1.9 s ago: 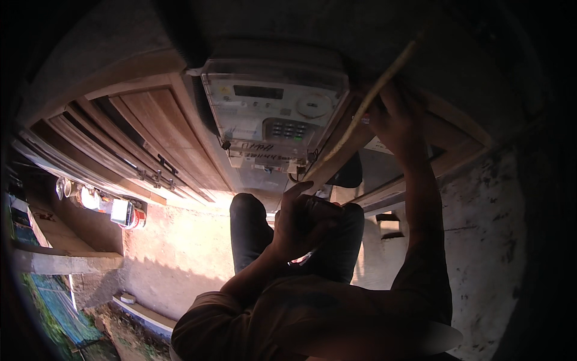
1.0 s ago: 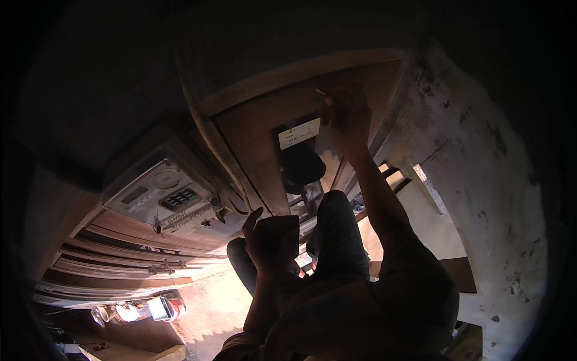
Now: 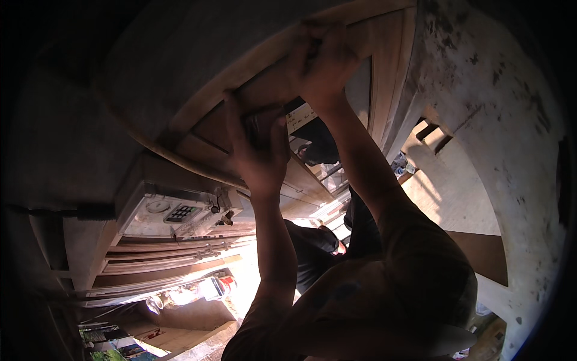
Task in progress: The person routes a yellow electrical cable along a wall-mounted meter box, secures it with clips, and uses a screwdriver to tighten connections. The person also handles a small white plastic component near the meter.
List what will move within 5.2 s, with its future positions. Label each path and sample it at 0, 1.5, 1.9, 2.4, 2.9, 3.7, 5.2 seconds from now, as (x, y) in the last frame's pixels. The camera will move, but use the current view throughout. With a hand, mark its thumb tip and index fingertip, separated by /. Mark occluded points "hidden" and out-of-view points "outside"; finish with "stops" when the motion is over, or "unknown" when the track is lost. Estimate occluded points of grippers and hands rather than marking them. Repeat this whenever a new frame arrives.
folded piece of sandpaper: (262, 126) (265, 132) (260, 132) (260, 135) (261, 134) (263, 136) (264, 139)
small thin metal hand tool: (312, 45) (299, 61) (284, 70) (270, 82) (278, 74) (289, 67) (275, 71)
left hand: (282, 117)/(228, 92) (285, 124)/(226, 105) (285, 124)/(225, 104) (290, 125)/(229, 101) (290, 130)/(236, 111) (288, 137)/(255, 131) (289, 136)/(255, 133)
right hand: (304, 32)/(308, 27) (287, 39)/(302, 41) (274, 50)/(286, 51) (267, 59)/(273, 53) (276, 52)/(278, 48) (265, 60)/(273, 56) (254, 59)/(264, 56)

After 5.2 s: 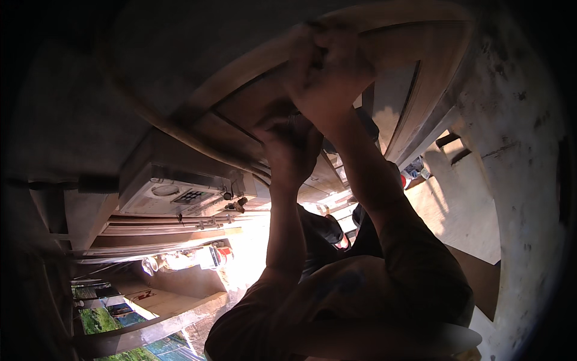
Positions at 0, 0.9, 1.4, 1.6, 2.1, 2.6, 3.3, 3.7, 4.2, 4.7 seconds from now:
folded piece of sandpaper: (290, 125) (300, 190) (294, 195) (293, 197) (277, 207) (315, 209) (390, 130) (428, 60) outside outside
small thin metal hand tool: (318, 54) (313, 52) (301, 60) (296, 64) (284, 72) (372, 142) (423, 98) (448, 85) (452, 52) (448, 34)
left hand: (318, 125)/(282, 116) (317, 184)/(297, 180) (306, 197)/(288, 191) (304, 200)/(286, 194) (297, 209)/(270, 206) (313, 204)/(311, 197) (397, 118)/(397, 112) (443, 48)/(441, 52) outside unknown
right hand: (295, 36)/(308, 35) (288, 44)/(300, 44) (245, 65)/(250, 62) (249, 61)/(256, 63) (252, 65)/(260, 64) (364, 137)/(367, 134) (421, 103)/(419, 97) (439, 77)/(444, 70) (450, 45)/(452, 43) (448, 27)/(451, 26)

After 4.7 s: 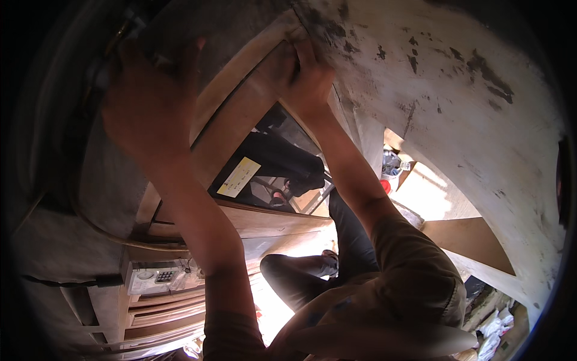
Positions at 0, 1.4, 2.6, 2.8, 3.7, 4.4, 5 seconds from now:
folded piece of sandpaper: (164, 63) (163, 68) (168, 69) (174, 65) (307, 271) (312, 239) (307, 248)
small thin metal hand tool: (294, 56) hidden (299, 53) (271, 31) hidden hidden hidden
left hand: (201, 43)/(136, 29) (202, 42)/(127, 40) (205, 42)/(131, 52) (204, 39)/(140, 49) (305, 259)/(310, 277) (283, 234)/(306, 231) (295, 247)/(307, 237)
right hand: (289, 50)/(292, 45) (289, 25)/(291, 29) (292, 47)/(293, 50) (258, 39)/(265, 41) (142, 7)/outside (314, 225)/(309, 224) (314, 246)/(308, 248)

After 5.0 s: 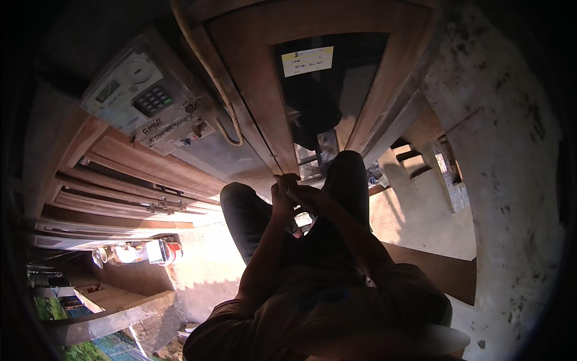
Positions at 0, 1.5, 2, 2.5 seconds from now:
folded piece of sandpaper: (290, 188) (289, 55) (294, 51) (254, 33)
left hand: (284, 178)/(295, 177) (292, 63)/(287, 51) (306, 69)/(276, 49) (276, 40)/(237, 33)
right hand: (298, 190)/(287, 190) outside outside outside

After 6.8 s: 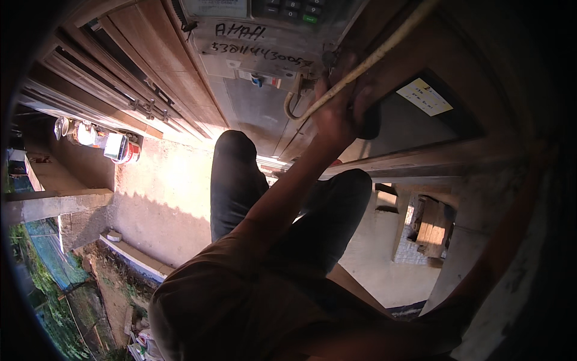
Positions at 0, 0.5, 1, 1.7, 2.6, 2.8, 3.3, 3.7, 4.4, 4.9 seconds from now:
folded piece of sandpaper: (339, 72) (344, 73) (334, 115) (329, 133) (329, 86) (335, 81) (326, 88) (332, 77) (340, 75) (325, 91)
left hand: (362, 91)/(348, 62) (361, 87)/(347, 59) (326, 127)/(329, 109) (326, 144)/(331, 138) (270, 67)/(230, 41) (272, 69)/(236, 43) (273, 71)/(239, 45) (272, 70)/(239, 45) (272, 67)/(238, 41) (274, 65)/(238, 39)

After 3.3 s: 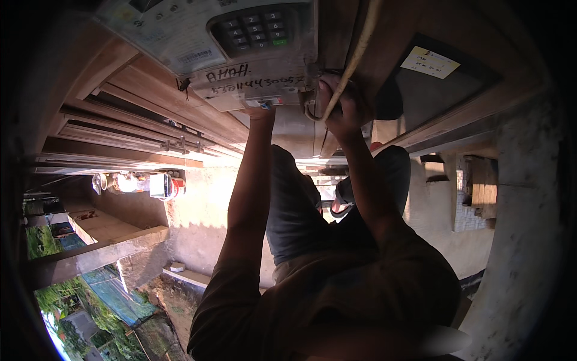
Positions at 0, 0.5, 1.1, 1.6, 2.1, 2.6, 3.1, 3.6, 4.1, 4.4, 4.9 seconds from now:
folded piece of sandpaper: (334, 85) (334, 74) (341, 69) (332, 89) (331, 89) (339, 66) (356, 44) (377, 23) (357, 47) (388, 40) (485, 15)
left hand: (282, 82)/(241, 69) (281, 82)/(240, 69) (280, 79)/(239, 66) (280, 77)/(237, 65) (260, 71)/(211, 66) (260, 70)/(210, 66) (260, 70)/(211, 66) (266, 72)/(219, 64) (275, 75)/(236, 65) (275, 79)/(242, 72) (272, 80)/(244, 72)
right hand: (320, 74)/(334, 69) (321, 66)/(337, 63) (327, 68)/(338, 66) (320, 74)/(336, 66) (320, 76)/(333, 70) (326, 64)/(339, 57) (330, 51)/(349, 51) (349, 30)/(369, 24) (332, 49)/(347, 43) (382, 37)/(399, 31) (488, 29)/(491, 13)

